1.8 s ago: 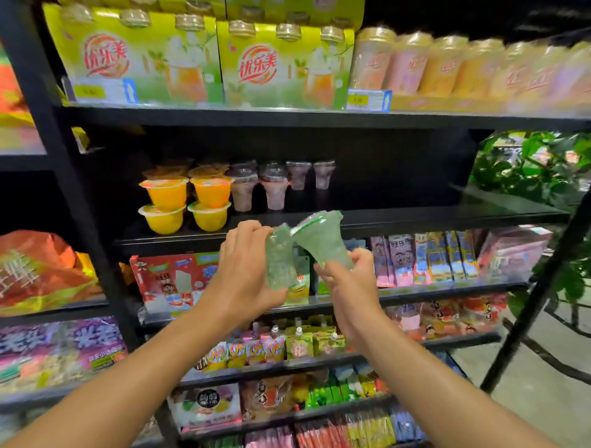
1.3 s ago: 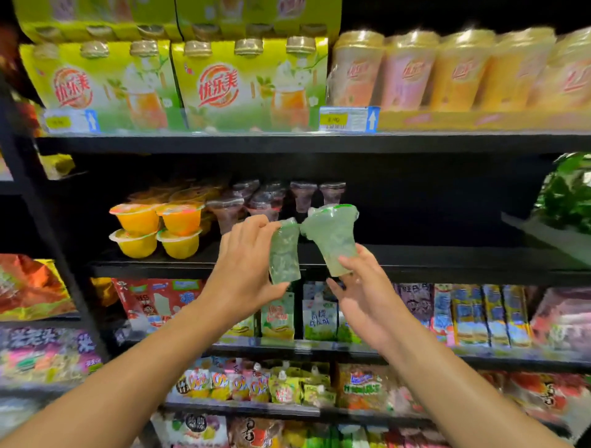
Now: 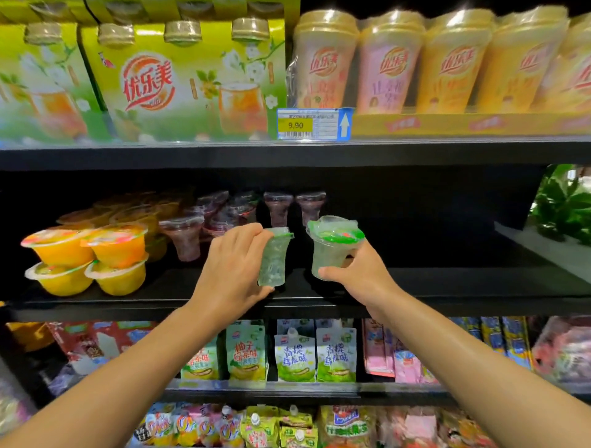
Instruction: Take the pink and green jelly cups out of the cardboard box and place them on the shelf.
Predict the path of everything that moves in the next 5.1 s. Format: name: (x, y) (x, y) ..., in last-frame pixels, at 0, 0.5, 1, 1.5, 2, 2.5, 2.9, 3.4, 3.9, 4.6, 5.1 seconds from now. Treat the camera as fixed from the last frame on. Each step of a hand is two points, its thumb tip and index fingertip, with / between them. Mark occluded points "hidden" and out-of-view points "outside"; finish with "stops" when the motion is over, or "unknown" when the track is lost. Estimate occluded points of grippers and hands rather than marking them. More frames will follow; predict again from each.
green jelly cup: (274, 256) (276, 258) (278, 259) (272, 258) (272, 258) (272, 258) (273, 254) (276, 244) (279, 232) (277, 219) (277, 219)
green jelly cup: (333, 247) (327, 255) (327, 255) (325, 256) (325, 256) (325, 256) (323, 251) (323, 241) (321, 231) (315, 219) (315, 219)
left hand: (269, 297)/(265, 235) (270, 300)/(268, 244) (274, 297)/(273, 251) (275, 317)/(267, 276) (287, 314)/(275, 280) (289, 305)/(278, 269) (280, 295)/(270, 261) (293, 282)/(278, 251) (296, 268)/(274, 263) (294, 247)/(283, 228) (293, 250)/(283, 230)
right hand: (316, 272)/(333, 238) (316, 279)/(334, 251) (311, 279)/(335, 254) (316, 309)/(335, 269) (326, 310)/(331, 268) (318, 304)/(325, 266) (315, 294)/(322, 259) (317, 276)/(322, 251) (318, 264)/(320, 242) (315, 246)/(314, 228) (313, 251)/(313, 230)

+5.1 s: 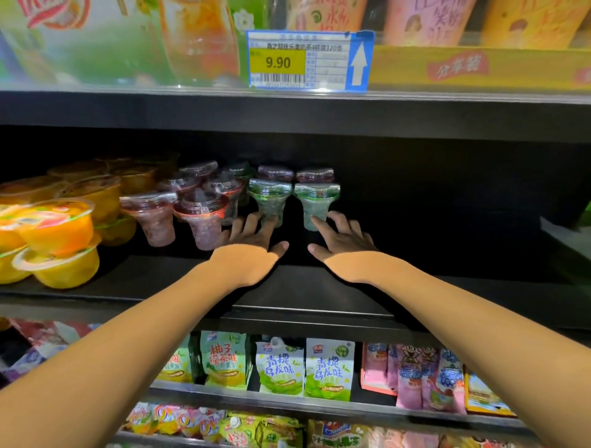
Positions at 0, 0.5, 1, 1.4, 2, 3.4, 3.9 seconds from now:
left hand: (284, 241)/(275, 215) (238, 294)/(239, 250) outside/(125, 409) outside outside outside outside
right hand: (309, 244)/(313, 216) (271, 286)/(283, 244) outside/(160, 404) outside outside outside outside

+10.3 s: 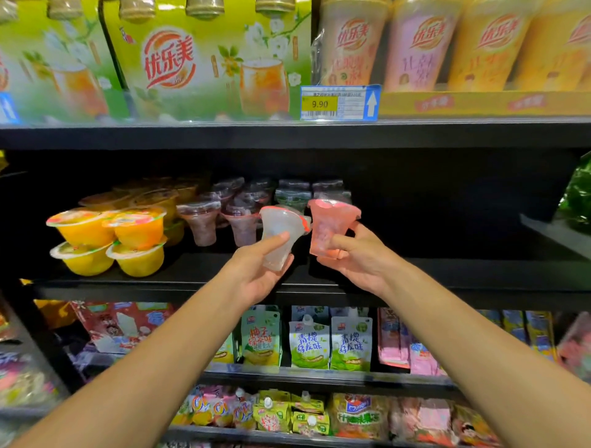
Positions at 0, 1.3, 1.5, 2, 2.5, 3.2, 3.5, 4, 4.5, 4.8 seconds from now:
whitish jelly cup with red rim: (281, 236) (291, 237) (292, 237) (292, 237) (291, 238) (292, 235) (294, 230) (290, 223) stops
pink jelly cup: (331, 226) (340, 237) (342, 236) (342, 236) (342, 236) (343, 233) (341, 228) (334, 221) stops
left hand: (290, 237)/(286, 234) (306, 246)/(277, 240) (305, 248)/(276, 239) (301, 252)/(279, 238) (299, 276)/(291, 251) (308, 268)/(299, 238) (308, 262)/(298, 235) (307, 252)/(291, 233) (306, 251)/(291, 233) (305, 260)/(292, 235)
right hand: (321, 250)/(330, 222) (333, 254)/(342, 236) (335, 254)/(345, 237) (339, 249)/(348, 238) (340, 266)/(345, 244) (329, 267)/(334, 237) (328, 261)/(333, 236) (329, 256)/(330, 237) (327, 253)/(326, 229) (324, 266)/(325, 236)

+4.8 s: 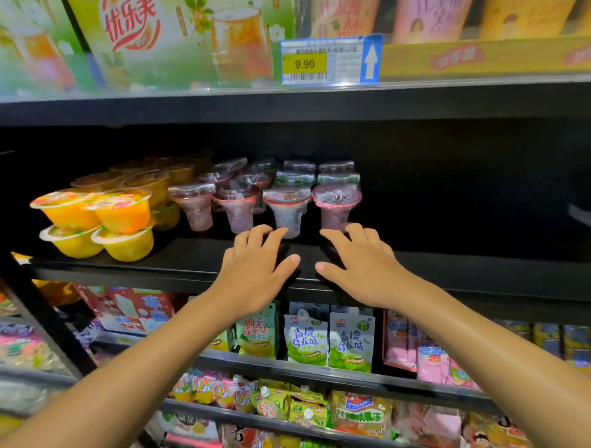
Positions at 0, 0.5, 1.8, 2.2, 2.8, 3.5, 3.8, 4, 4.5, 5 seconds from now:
left hand: (295, 253)/(284, 224) (194, 315)/(195, 274) outside outside outside outside outside outside outside outside
right hand: (316, 260)/(321, 227) (220, 308)/(230, 260) outside outside outside outside outside outside outside outside

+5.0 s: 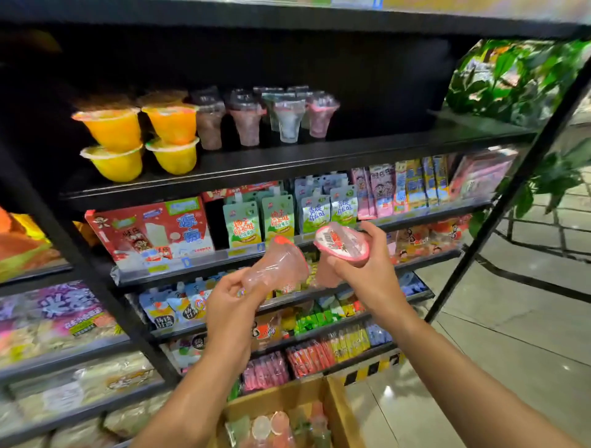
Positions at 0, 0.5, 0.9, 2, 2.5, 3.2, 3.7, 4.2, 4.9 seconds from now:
peach-pink jelly cup with orange rim: (277, 268) (308, 239) (372, 201) (400, 111) (379, 109) (380, 108) (383, 108) (378, 109) (368, 108)
pink jelly cup with printed lid: (338, 251) (381, 239) (439, 213) (454, 101) (413, 101) (405, 106) (410, 104) (409, 105) (397, 103)
left hand: (274, 280)/(257, 270) (312, 272)/(308, 258) (379, 223)/(349, 204) (400, 130)/(374, 114) (381, 127)/(360, 119) (374, 125)/(371, 125) (389, 133)/(375, 113) (398, 133)/(379, 121) (387, 132)/(366, 126)
right hand: (329, 258)/(357, 220) (370, 249)/(411, 222) (417, 215)/(455, 175) (436, 102)/(450, 84) (403, 105)/(413, 90) (396, 118)/(399, 92) (427, 108)/(424, 98) (411, 132)/(401, 117) (396, 129)/(386, 119)

